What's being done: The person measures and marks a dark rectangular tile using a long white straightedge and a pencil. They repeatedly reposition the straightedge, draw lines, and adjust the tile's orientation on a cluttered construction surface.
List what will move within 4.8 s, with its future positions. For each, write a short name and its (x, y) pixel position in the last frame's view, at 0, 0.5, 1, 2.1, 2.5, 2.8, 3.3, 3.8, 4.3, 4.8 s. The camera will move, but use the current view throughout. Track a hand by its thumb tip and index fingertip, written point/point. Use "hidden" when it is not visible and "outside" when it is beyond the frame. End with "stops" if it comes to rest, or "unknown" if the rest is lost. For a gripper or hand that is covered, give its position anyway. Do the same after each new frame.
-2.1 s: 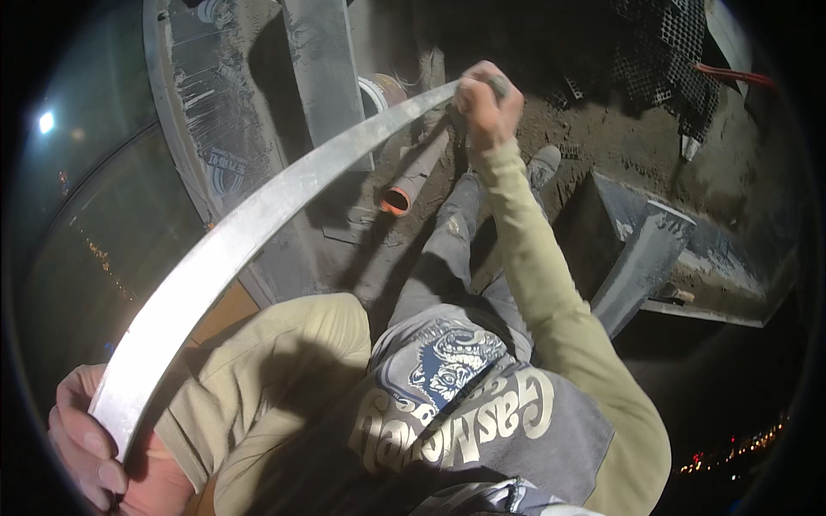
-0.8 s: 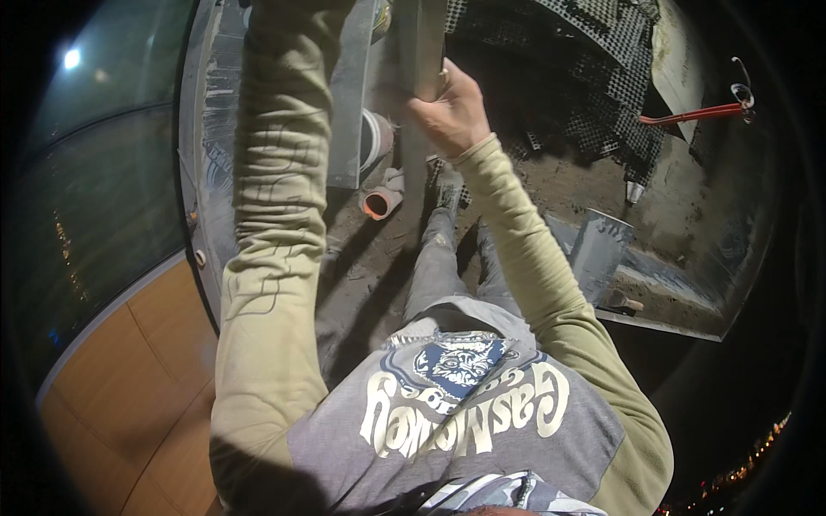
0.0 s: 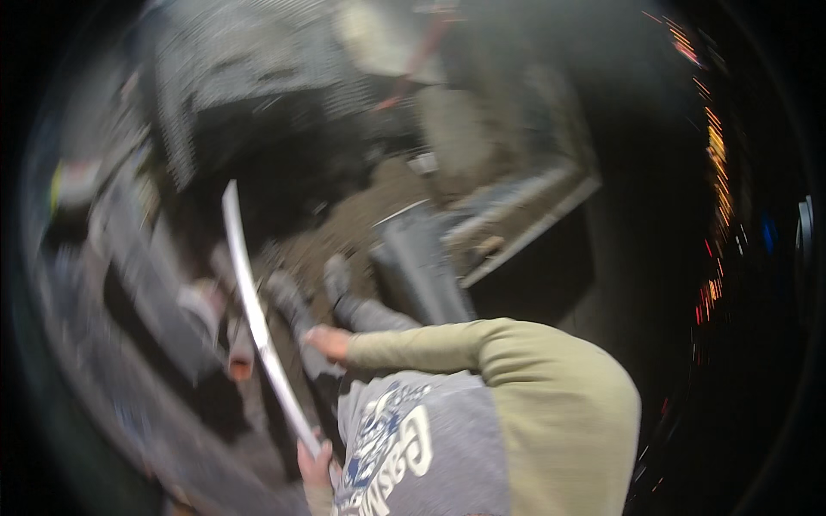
long aluminum straightedge: (267, 355) (318, 350) (326, 386) (335, 381) (334, 376) stops
small metal scraper with handle: hidden hidden (332, 356) (323, 333) (321, 329) (321, 323) (331, 334) stops
left hand: (327, 445)/(315, 431) (319, 384)/(318, 380) (330, 362)/(330, 367) (339, 374)/(337, 374) (338, 368)/(337, 367) stops
right hand: (306, 339)/(307, 336) (322, 338)/(317, 331) (344, 362)/(334, 352) (336, 343)/(333, 336) (331, 337)/(329, 329) (330, 329)/(328, 323) (337, 335)/(338, 334) stops

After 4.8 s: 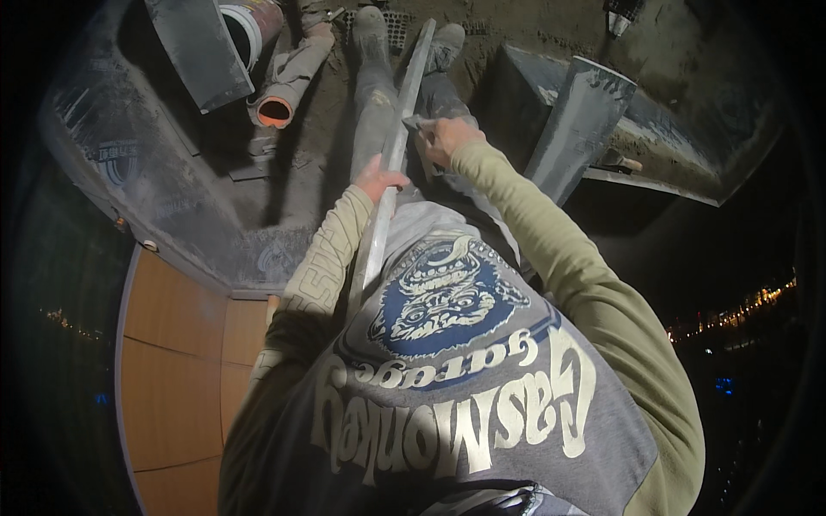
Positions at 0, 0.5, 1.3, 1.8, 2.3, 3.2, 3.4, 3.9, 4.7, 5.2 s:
small metal scraper with handle: (417, 124) (415, 121) (413, 122) (434, 81) (409, 112) (413, 124) (414, 129) (410, 125) (406, 126) (418, 94)
right hand: (431, 140)/(427, 134) (427, 136)/(428, 131) (425, 138)/(422, 131) (437, 103)/(441, 83) (425, 140)/(417, 120) (430, 149)/(430, 129) (433, 157)/(428, 132) (427, 141)/(427, 132) (428, 150)/(423, 132) (435, 119)/(431, 104)

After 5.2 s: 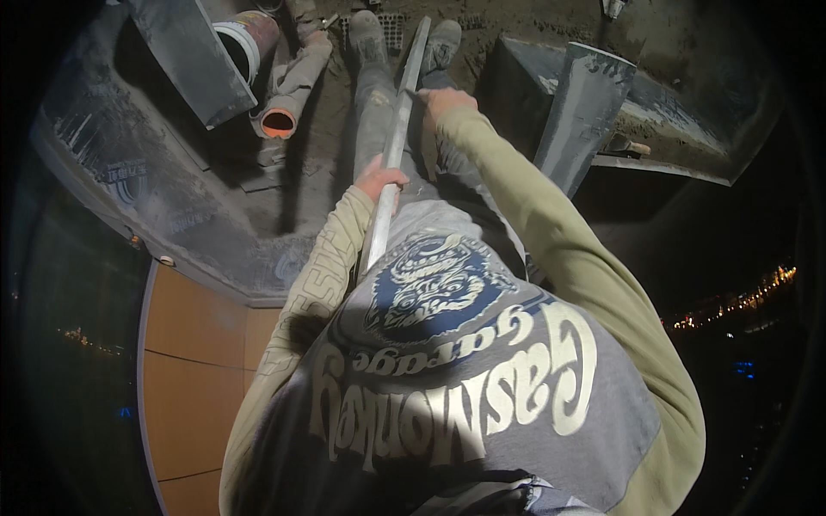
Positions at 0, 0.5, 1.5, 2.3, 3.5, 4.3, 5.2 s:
long aluminum straightedge: (391, 174) (385, 176) (366, 161) (394, 156) (277, 285) (91, 223) (68, 266)
small metal scraper with handle: (416, 94) (390, 134) (594, 163) (577, 178) hidden hidden hidden
left hand: (405, 178)/(401, 168) (398, 177)/(395, 174) (376, 158)/(378, 166) (359, 284)/(353, 249) (281, 303)/(273, 297) (178, 279)/(167, 273) (117, 304)/(108, 286)
right hand: (435, 117)/(429, 103) (407, 154)/(396, 124) (583, 160)/(604, 159) (436, 37)/(460, 37) (207, 165)/(210, 109) unknown

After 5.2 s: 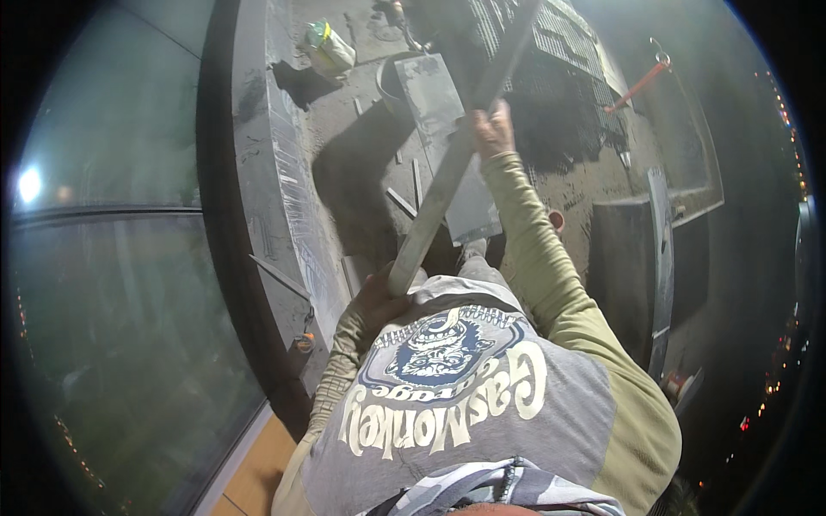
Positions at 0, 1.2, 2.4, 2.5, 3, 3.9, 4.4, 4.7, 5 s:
long aluminum straightedge: (452, 168) (478, 306) (433, 243) (432, 224) (429, 194) (452, 196) (448, 175) stops
left hand: (414, 298)/(411, 270) (444, 270)/(468, 266) (415, 173)/(434, 173) (420, 156)/(430, 157) (425, 134)/(429, 133) (465, 145)/(461, 147) (415, 225)/(415, 222) (386, 291)/(387, 290) (382, 338)/(384, 337)
right hand: (469, 110)/(479, 100) (562, 349)/(548, 356) (483, 311)/(463, 332) (478, 288)/(462, 307) (463, 247)/(450, 253) (428, 317)/(424, 315) (469, 348)/(466, 345) (506, 360)/(504, 359) (530, 320)/(528, 317)

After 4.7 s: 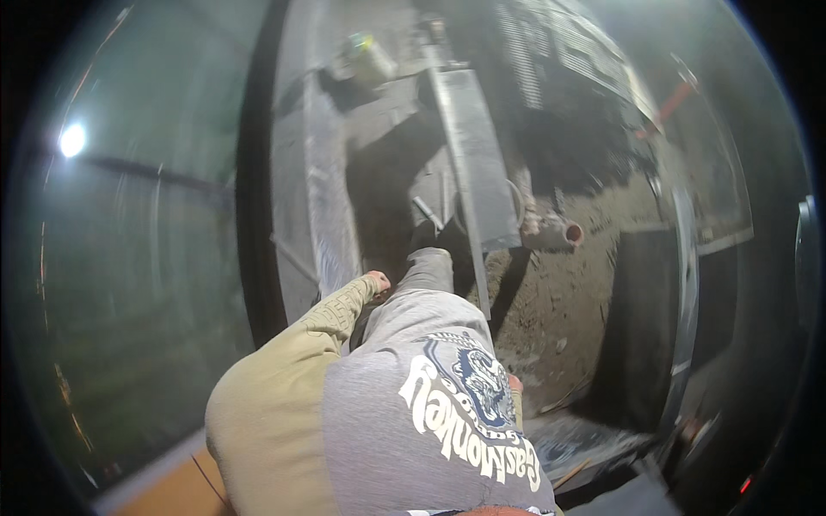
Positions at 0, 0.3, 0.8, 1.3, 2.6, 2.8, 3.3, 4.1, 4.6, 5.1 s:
long aluminum straightedge: (462, 181) (462, 181) (462, 181) (462, 181) (462, 181) (416, 133) (413, 146) (417, 150) (415, 148) (414, 143)
thin pointed marking strip: (293, 258) (293, 258) (292, 267) (295, 273) (458, 156) (451, 145) (448, 150) stops
left hand: (378, 288)/(379, 288) (373, 340)/(376, 339) (300, 281)/(294, 280) (283, 271)/(275, 276) (413, 99)/(397, 97) (416, 90)/(395, 89) stops
right hand: (503, 365)/(501, 365) (527, 319)/(525, 317) (490, 291)/(490, 289) (502, 363)/(501, 361) (436, 113)/(439, 119) (429, 102)/(434, 108) (426, 107)/(436, 110) (426, 111)/(437, 112) (415, 107)/(436, 106) (414, 105)/(436, 107)

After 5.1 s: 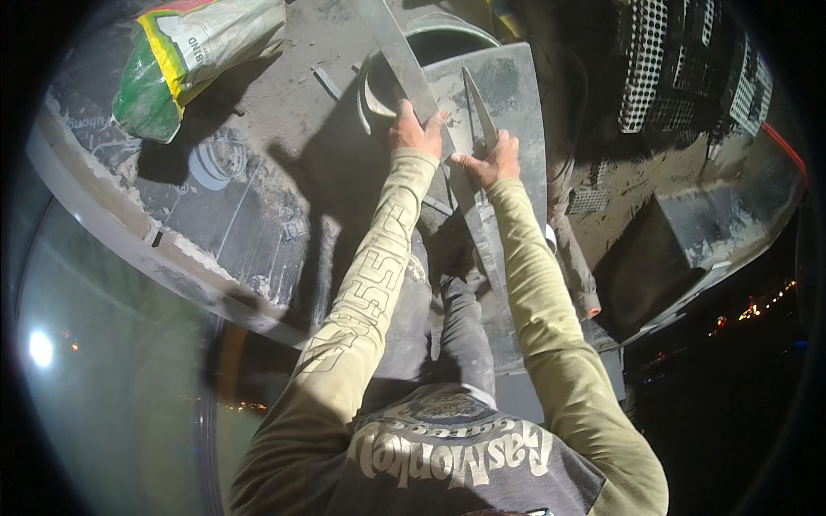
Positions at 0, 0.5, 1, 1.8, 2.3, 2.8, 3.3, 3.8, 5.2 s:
long aluminum straightedge: (436, 132) (444, 162) (439, 240) (503, 183) (511, 139) (529, 115) (508, 191) (508, 194) (455, 232)
thin pointed marking strip: (484, 119) (491, 180) (481, 297) (514, 321) (515, 302) (519, 289) (521, 327) (507, 348) (482, 296)
left hand: (442, 115)/(401, 98) (466, 171)/(418, 145) (431, 231)/(413, 217) (504, 272)/(518, 266) (458, 182)/(464, 168) (438, 46)/(452, 12) (506, 218)/(519, 202) (501, 306)/(513, 296) (387, 141)/(413, 140)
right hand: (452, 159)/(496, 138) (477, 198)/(488, 194) (501, 288)/(480, 283) (533, 323)/(528, 320) (532, 302)/(526, 302) (542, 293)/(534, 290) (541, 331)/(538, 326) (523, 351)/(520, 348) (500, 289)/(495, 277)

